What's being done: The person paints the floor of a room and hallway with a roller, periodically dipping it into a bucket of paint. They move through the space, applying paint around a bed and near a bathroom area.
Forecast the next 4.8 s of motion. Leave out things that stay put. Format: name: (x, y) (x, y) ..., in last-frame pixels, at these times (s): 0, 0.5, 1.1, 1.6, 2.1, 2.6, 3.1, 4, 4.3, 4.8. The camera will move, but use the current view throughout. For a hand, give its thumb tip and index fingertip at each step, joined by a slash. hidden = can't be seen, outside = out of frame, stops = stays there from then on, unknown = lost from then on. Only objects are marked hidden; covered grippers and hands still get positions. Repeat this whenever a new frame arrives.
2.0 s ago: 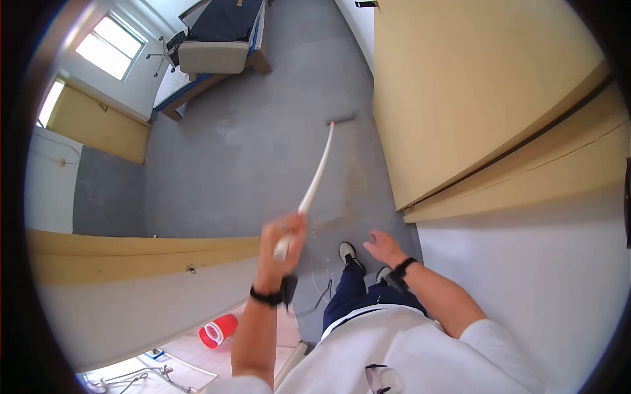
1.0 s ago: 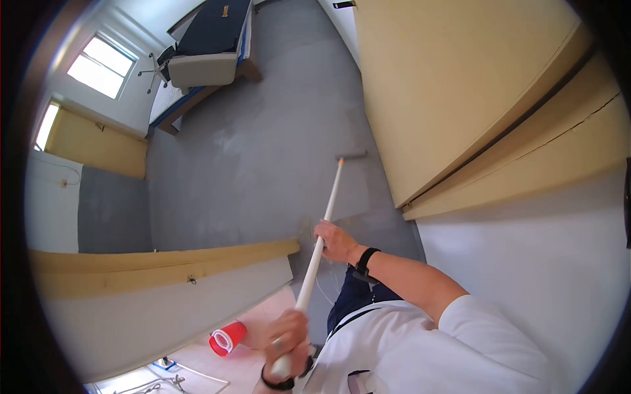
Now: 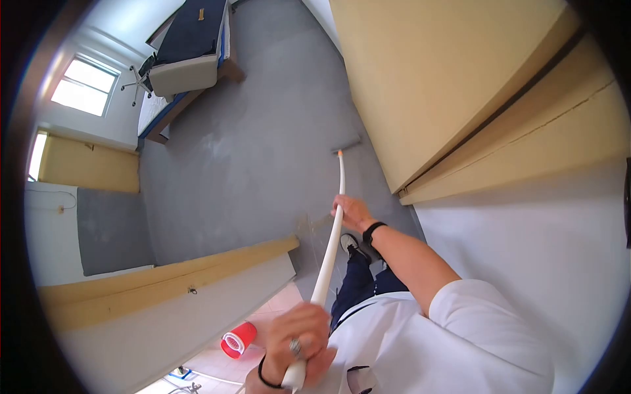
paint roller with long white pole: (337, 225) (363, 305) (380, 269) (395, 246) (354, 153) (323, 87) (312, 140) (300, 225) (297, 254) (238, 306)
left hand: (335, 338)/(314, 346) outside outside (473, 372)/(458, 388) (430, 179)/(417, 190) (358, 88)/(349, 91) (319, 176)/(303, 179) unknown
right hand: (334, 211)/(338, 208) (352, 276)/(357, 273) (361, 238)/(363, 237) (373, 229)/(373, 227) (347, 160)/(346, 158) (330, 106)/(331, 101) (315, 153)/(318, 148) unknown

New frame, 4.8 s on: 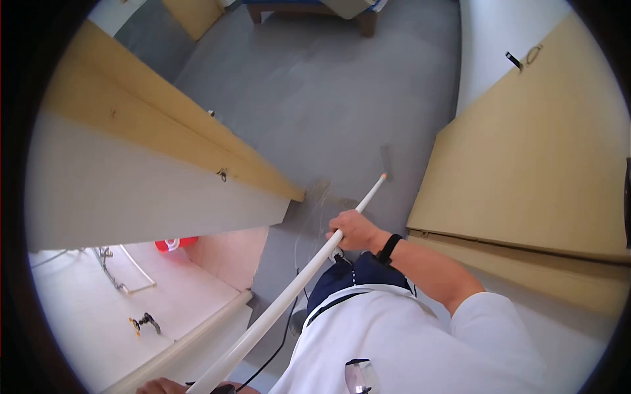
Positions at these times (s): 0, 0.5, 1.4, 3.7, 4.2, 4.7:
paint roller with long white pole: (325, 252) (309, 270) (282, 298) outside outside outside

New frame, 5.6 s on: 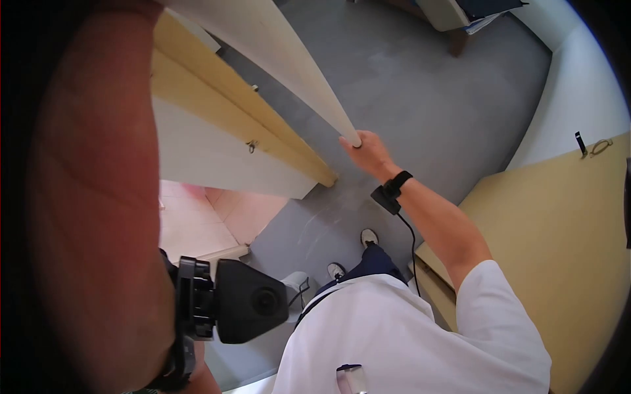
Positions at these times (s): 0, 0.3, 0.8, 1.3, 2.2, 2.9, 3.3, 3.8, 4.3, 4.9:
paint roller with long white pole: (350, 133) (340, 90) (366, 88) (351, 125) (317, 165) (325, 219) (305, 294) (293, 271) (283, 251) (300, 208)
right hand: (348, 140)/(349, 144) (332, 112)/(335, 118) (340, 108)/(340, 114) (340, 137)/(342, 141) (317, 155)/(320, 157) (328, 196)/(333, 197) (319, 257)/(326, 259) unknown

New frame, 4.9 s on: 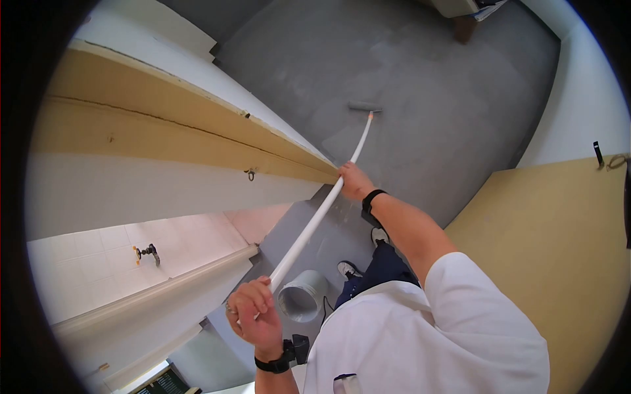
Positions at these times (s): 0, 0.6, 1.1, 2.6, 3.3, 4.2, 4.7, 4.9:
paint roller with long white pole: (331, 196) (297, 269) (284, 286) (257, 306) (250, 312) (259, 305) (287, 278) (309, 263)
left hand: (244, 302)/(252, 317) (164, 386)/outside (166, 385)/(179, 393) outside outside (155, 389)/outside (179, 359)/(186, 368) (193, 344)/(202, 352)
right hand: (341, 183)/(341, 178) (313, 256)/(313, 253) (307, 271)/(307, 267) (279, 285)/(280, 284) (273, 295)/(275, 293) (282, 284)/(285, 284) (314, 251)/(315, 250) (339, 233)/(342, 232)

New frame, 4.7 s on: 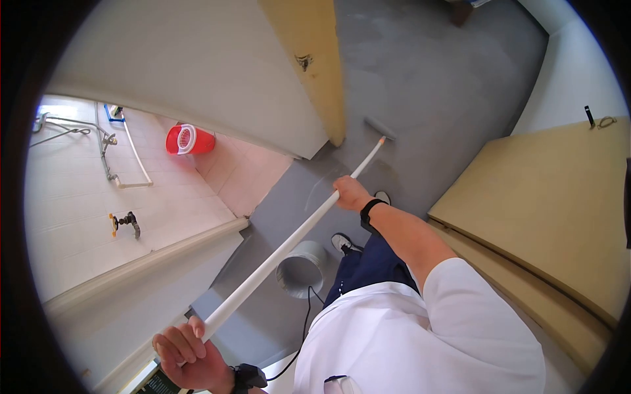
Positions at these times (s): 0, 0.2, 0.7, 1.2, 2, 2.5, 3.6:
paint roller with long white pole: (325, 207) (358, 180) (316, 235) (296, 261) (348, 266) (329, 310) (371, 300)
left hand: (165, 345)/(179, 363) (192, 307)/(210, 324) outside outside outside outside outside
right hand: (336, 194)/(337, 193) (365, 172)/(369, 171) (321, 223)/(327, 222) (301, 242)/(305, 242) (341, 244)/(346, 243) (331, 281)/(336, 280) (359, 277)/(363, 274)

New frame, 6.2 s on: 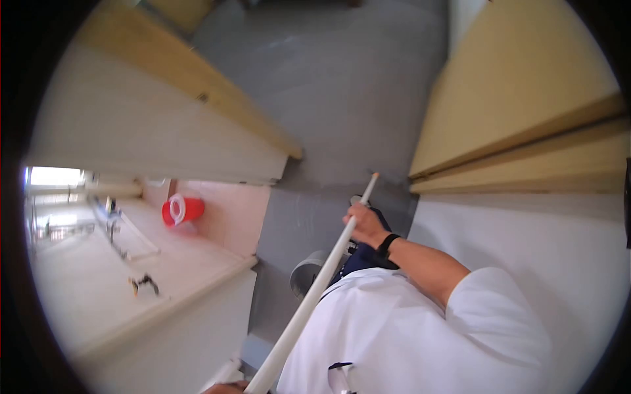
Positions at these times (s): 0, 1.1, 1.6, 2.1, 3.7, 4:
paint roller with long white pole: hidden (199, 306) (225, 255) (280, 280) (163, 265) (159, 285)

